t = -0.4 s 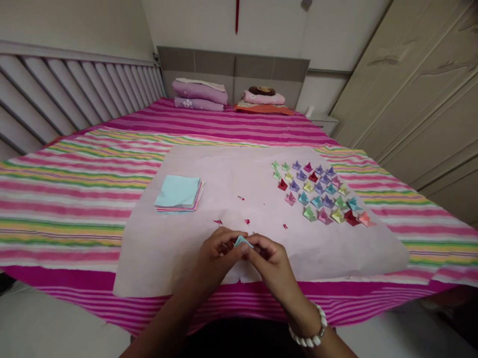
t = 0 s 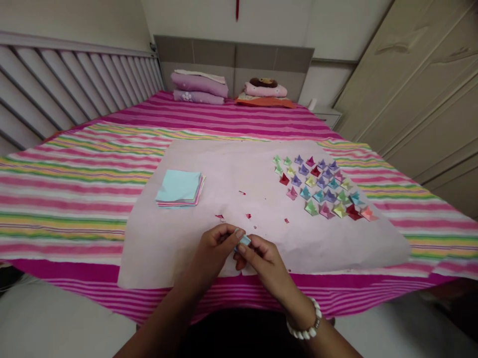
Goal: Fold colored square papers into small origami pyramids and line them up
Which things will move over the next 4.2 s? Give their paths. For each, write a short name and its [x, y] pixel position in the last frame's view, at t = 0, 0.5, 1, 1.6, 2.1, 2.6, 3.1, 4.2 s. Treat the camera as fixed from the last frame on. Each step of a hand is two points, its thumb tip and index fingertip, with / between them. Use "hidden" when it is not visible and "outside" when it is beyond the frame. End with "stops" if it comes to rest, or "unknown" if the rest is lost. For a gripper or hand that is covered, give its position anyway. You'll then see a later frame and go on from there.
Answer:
light blue folded origami paper: [245, 241] [244, 243] [240, 242] [243, 236] [246, 230] [245, 223] [243, 220] [242, 220]
left hand: [246, 232]/[245, 242] [245, 231]/[237, 249] [242, 228]/[235, 245] [238, 226]/[246, 230] [242, 232]/[245, 230] [243, 221]/[247, 220] [240, 219]/[241, 218] [237, 220]/[237, 220]
right hand: [239, 245]/[238, 256] [239, 248]/[236, 260] [241, 243]/[235, 257] [251, 234]/[250, 233] [248, 233]/[248, 223] [248, 221]/[245, 220] stops

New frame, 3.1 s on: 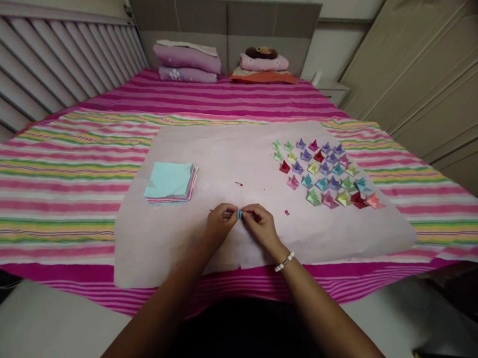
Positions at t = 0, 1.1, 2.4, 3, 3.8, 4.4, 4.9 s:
light blue folded origami paper: [240, 214] [239, 214] [238, 216] [237, 218] [239, 217] [243, 220] [244, 230]
left hand: [237, 213]/[238, 211] [234, 215]/[234, 215] [229, 219]/[240, 208] [231, 224]/[234, 207] [235, 222]/[232, 205] [241, 231]/[240, 229] [244, 231]/[235, 214]
right hand: [244, 213]/[241, 212] [246, 215]/[242, 216] [247, 222]/[242, 213] [247, 223]/[240, 212] [244, 220]/[242, 210] [246, 227]/[242, 210] [248, 228]/[243, 222]

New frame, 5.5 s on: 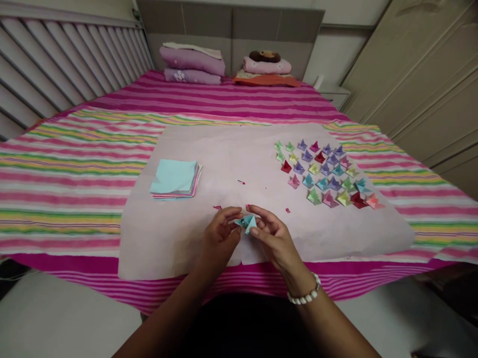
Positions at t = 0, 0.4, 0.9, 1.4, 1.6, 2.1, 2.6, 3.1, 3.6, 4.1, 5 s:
light blue folded origami paper: [247, 222] [247, 222] [248, 231] [244, 228] [243, 230] [244, 231] [240, 231] [242, 231] [237, 224] [241, 224] [244, 228]
left hand: [244, 227]/[240, 211] [245, 227]/[239, 210] [246, 232]/[241, 210] [243, 227]/[239, 212] [242, 228]/[237, 214] [243, 227]/[240, 222] [243, 226]/[239, 225] [238, 226]/[239, 222] [237, 224]/[233, 211] [240, 226]/[239, 213] [248, 231]/[247, 229]
right hand: [250, 229]/[252, 207] [254, 226]/[253, 210] [255, 224]/[250, 215] [252, 227]/[248, 215] [250, 231]/[247, 218] [252, 225]/[247, 219] [246, 237]/[245, 222] [246, 234]/[245, 220] [240, 244]/[245, 212] [252, 225]/[245, 215] [247, 229]/[251, 213]

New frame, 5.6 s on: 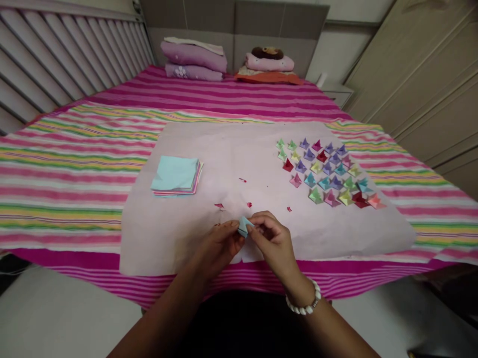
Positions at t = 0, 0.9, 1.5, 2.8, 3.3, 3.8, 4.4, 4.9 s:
left hand: [240, 222]/[241, 224] [243, 226]/[243, 221] [247, 228]/[231, 228] [243, 233]/[247, 229] [242, 232]/[249, 230] [242, 232]/[244, 231] [244, 236]/[244, 227] [242, 237]/[247, 236]
right hand: [247, 226]/[246, 226] [251, 231]/[244, 226] [248, 229]/[245, 224] [251, 230]/[246, 224] [249, 229]/[248, 227] [246, 231]/[247, 230] [247, 232]/[251, 230] [250, 237]/[250, 232]

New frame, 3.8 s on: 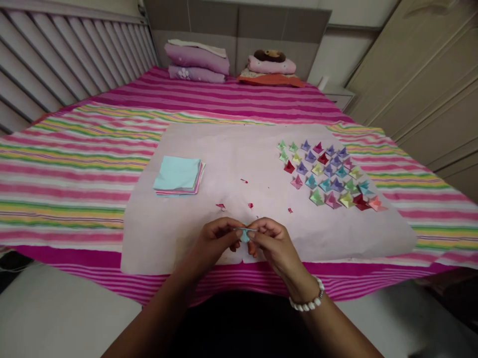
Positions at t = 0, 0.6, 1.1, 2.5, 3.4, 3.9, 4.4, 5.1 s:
light blue folded origami paper: [245, 235] [246, 226] [249, 235] [247, 233] [245, 232] [244, 232] [244, 218] [246, 205]
left hand: [244, 232]/[245, 231] [246, 236]/[246, 227] [244, 237]/[248, 236] [247, 239]/[251, 227] [243, 233]/[245, 232] [242, 227]/[240, 231] [240, 213]/[238, 214] [243, 203]/[244, 204]
right hand: [248, 231]/[249, 230] [249, 233]/[253, 230] [252, 237]/[252, 232] [251, 237]/[251, 228] [252, 230]/[247, 236] [247, 229]/[251, 232] [247, 214]/[250, 213] [248, 197]/[248, 204]

